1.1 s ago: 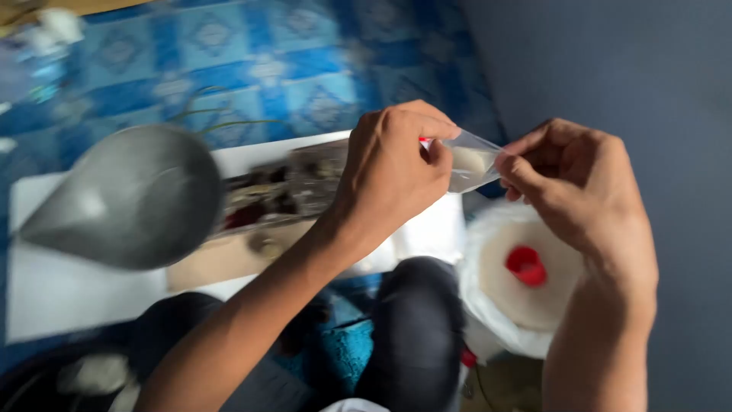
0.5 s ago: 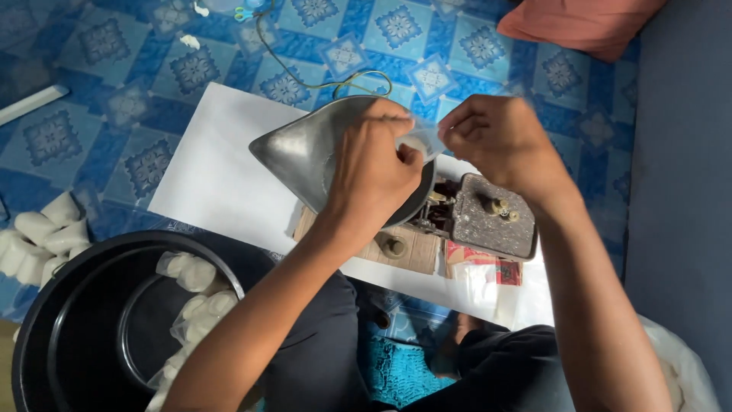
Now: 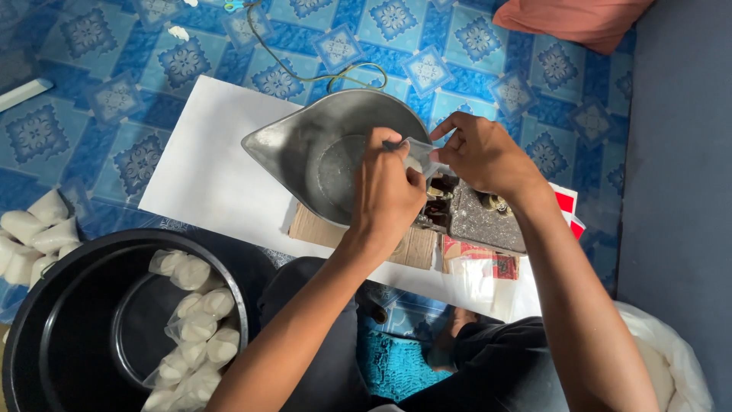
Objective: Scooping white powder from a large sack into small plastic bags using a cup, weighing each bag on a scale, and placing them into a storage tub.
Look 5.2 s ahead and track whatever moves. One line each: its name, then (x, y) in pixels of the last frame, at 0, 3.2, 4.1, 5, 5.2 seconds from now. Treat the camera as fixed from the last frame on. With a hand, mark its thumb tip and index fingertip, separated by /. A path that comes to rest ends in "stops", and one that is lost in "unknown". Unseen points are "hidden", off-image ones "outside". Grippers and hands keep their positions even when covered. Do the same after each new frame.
small clear plastic bag of white powder: (416, 161) hidden hidden (408, 184) (408, 184)
red plastic cup: hidden (630, 384) (682, 393) (605, 198) (519, 156)
right hand: (444, 153)/(434, 142) (642, 390)/(658, 392) (725, 411)/(711, 405) (661, 192)/(617, 194) (566, 150)/(543, 143)

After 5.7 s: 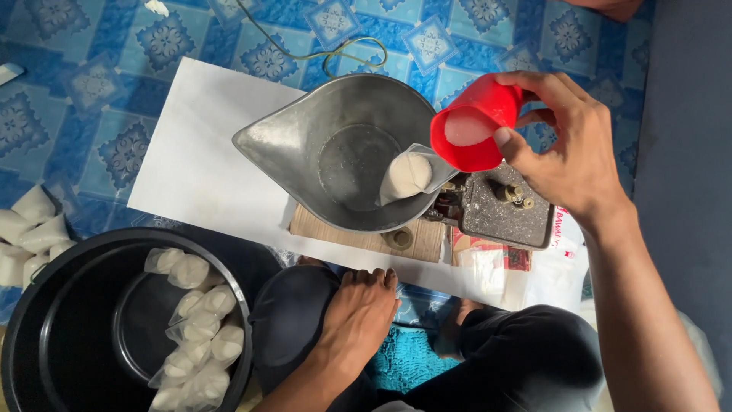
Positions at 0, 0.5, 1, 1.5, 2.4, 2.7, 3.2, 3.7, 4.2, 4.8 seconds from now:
red plastic cup: (477, 122) (462, 119) (457, 119) (457, 118) (458, 117) (456, 117) (458, 116) (458, 116) (457, 117) (465, 112)
right hand: (499, 129)/(500, 81) (469, 152)/(484, 81) (460, 164)/(478, 88) (458, 165)/(479, 89) (460, 169)/(480, 89) (458, 168)/(477, 90) (459, 169)/(479, 87) (459, 169)/(479, 88) (457, 169)/(477, 91) (477, 145)/(494, 72)

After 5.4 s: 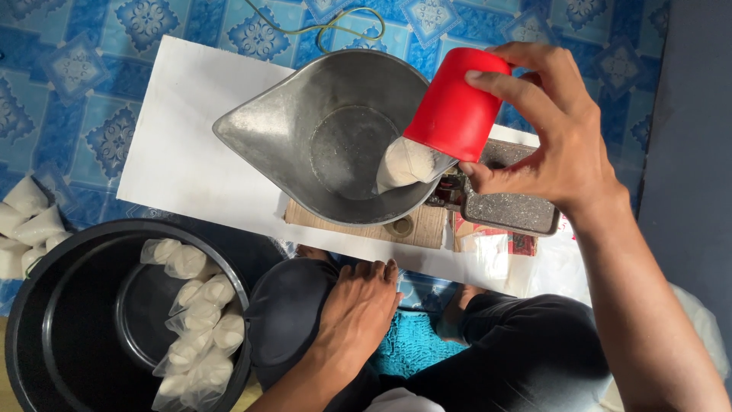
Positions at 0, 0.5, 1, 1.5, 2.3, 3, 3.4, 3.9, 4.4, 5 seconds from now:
red plastic cup: (456, 104) (464, 99) (474, 95) (461, 103) (471, 93) (462, 101) (458, 105) (473, 95) (470, 97) (460, 107)
right hand: (459, 160)/(480, 75) (475, 143)/(492, 56) (497, 122)/(505, 50) (466, 162)/(488, 73) (491, 125)/(502, 50) (467, 160)/(490, 68) (456, 164)/(482, 78) (499, 117)/(505, 50) (486, 139)/(506, 55) (458, 167)/(486, 83)

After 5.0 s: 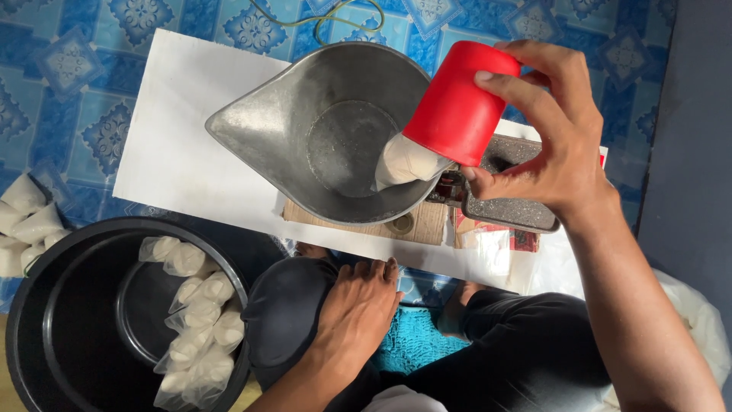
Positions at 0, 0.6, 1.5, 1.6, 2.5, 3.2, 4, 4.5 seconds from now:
red plastic cup: (461, 102) (476, 88) (465, 100) (461, 103) (470, 91) (469, 93) (471, 94) (463, 94)
right hand: (458, 165)/(488, 77) (511, 120)/(513, 41) (469, 163)/(498, 72) (464, 169)/(490, 77) (492, 140)/(512, 48) (504, 123)/(506, 47) (482, 159)/(507, 60) (471, 155)/(498, 60)

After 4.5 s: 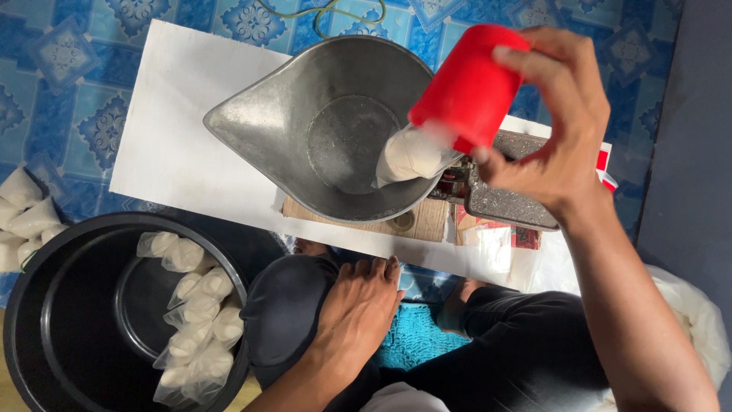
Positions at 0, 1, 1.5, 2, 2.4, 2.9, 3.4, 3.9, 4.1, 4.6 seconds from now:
right hand: (476, 152)/(505, 53) (515, 119)/(518, 40) (513, 128)/(515, 44) (515, 129)/(514, 44) (490, 154)/(512, 57) (467, 163)/(501, 69) (464, 165)/(495, 72) (522, 115)/(517, 39) (521, 117)/(519, 38) (516, 119)/(516, 41)

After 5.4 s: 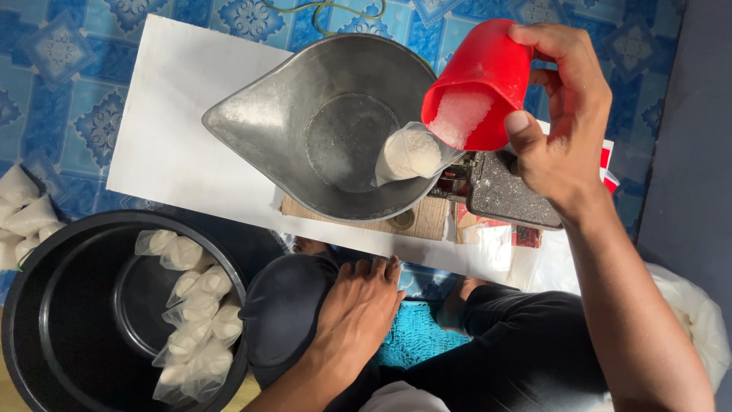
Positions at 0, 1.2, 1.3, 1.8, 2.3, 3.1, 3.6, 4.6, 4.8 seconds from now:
red plastic cup: (477, 87) (476, 88) (474, 89) (464, 97) (463, 99) (480, 86) stops
right hand: (519, 122)/(517, 38) (506, 130)/(517, 43) (490, 146)/(513, 52) (463, 165)/(493, 70) (459, 167)/(491, 74) (534, 107)/(521, 31) stops

